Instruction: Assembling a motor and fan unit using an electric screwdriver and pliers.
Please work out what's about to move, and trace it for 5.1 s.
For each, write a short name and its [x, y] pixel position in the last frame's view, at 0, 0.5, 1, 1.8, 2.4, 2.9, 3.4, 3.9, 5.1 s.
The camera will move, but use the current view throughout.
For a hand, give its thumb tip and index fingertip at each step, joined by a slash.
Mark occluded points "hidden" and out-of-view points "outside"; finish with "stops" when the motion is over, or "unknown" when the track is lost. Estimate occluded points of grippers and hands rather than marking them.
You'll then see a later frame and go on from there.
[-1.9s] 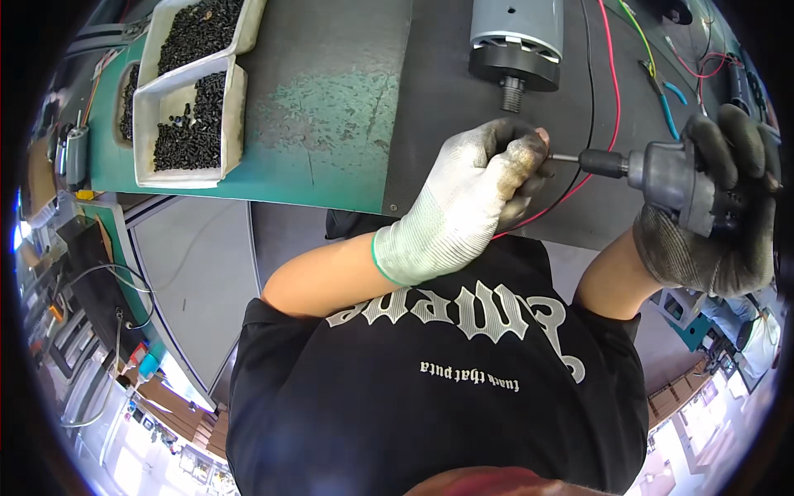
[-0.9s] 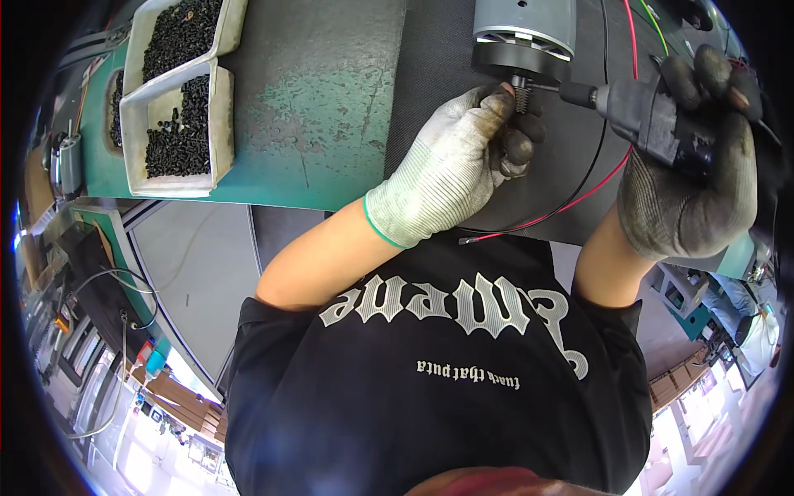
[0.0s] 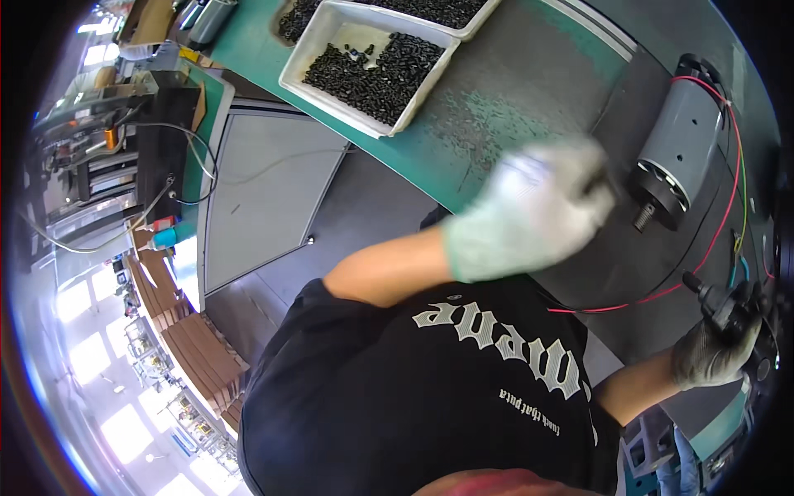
electric screwdriver: [732, 310] [718, 323] [722, 323] [728, 323] [715, 335] [719, 283] [733, 265] [756, 353] hidden
blue-handled pliers: [738, 260] [738, 260] [738, 260] [738, 260] [738, 260] [738, 260] [738, 260] [738, 260] [749, 319]
left hand: [587, 177]/[578, 162] [344, 46]/[330, 41] [343, 48]/[331, 36] [602, 196]/[620, 172] [638, 236]/[638, 249] [646, 216]/[650, 239] [643, 218]/[639, 238] [625, 231]/[607, 209] outside

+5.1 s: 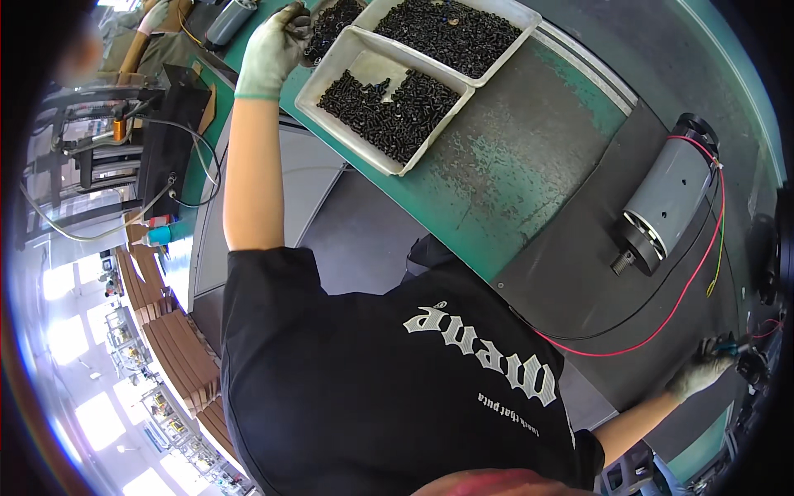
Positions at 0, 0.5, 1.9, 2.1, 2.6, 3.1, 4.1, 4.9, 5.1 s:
grey cylindrical motor with wires: [670, 192] [670, 192] [670, 192] [670, 192] [670, 192] [667, 231] [680, 338] [733, 174] [742, 154]
blue-handled pliers: [725, 350] [712, 315] [714, 292] [714, 290] [727, 267] [740, 282] [747, 357] [718, 301] [715, 295]
small black retaining ring: hidden [700, 246] [701, 227] [700, 228] hidden hidden hidden hidden hidden
left hand: [292, 8]/[302, 6] [679, 218]/[692, 216] [696, 215]/[706, 214] [695, 219]/[705, 218] [711, 176]/[705, 159] [743, 209]/[718, 144] [627, 386]/[727, 319] [327, 247]/[337, 213] [252, 89]/[262, 82]
right hand: [729, 355]/[731, 339] [695, 305]/[732, 281] [693, 295]/[734, 277] [692, 296]/[733, 274] [717, 256]/[737, 236] [722, 277]/[731, 238] unknown

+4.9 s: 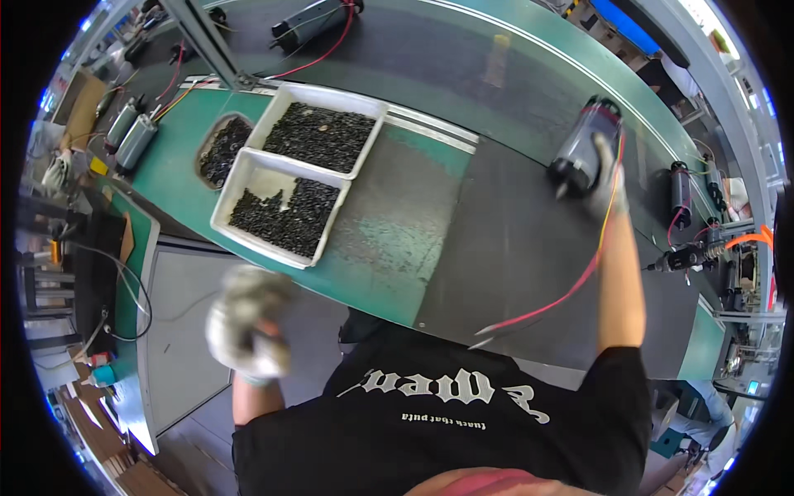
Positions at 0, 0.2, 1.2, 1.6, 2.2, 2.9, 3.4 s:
electric screwdriver: [686, 257] [686, 257] [686, 257] [686, 257] [686, 257] [686, 257] [678, 283]
grey cylindrical motor with wires: [586, 146] [594, 124] [623, 130] stops
grey cylindrical motor with wires: [310, 22] [310, 22] [357, 2] [466, 70] [519, 188] [478, 188] [478, 188]
left hand: [281, 326]/[280, 299] [173, 211]/[178, 205] [183, 171]/[161, 187] [181, 167]/[159, 184] [277, 138]/[269, 125] [316, 110]/[317, 95] [307, 107]/[302, 92]
right hand: [598, 138]/[589, 140] [614, 118]/[619, 116] [306, 17]/[318, 25] [500, 111]/[519, 123] [477, 272]/[487, 281] [696, 279]/[705, 278] [663, 275]/[675, 245]

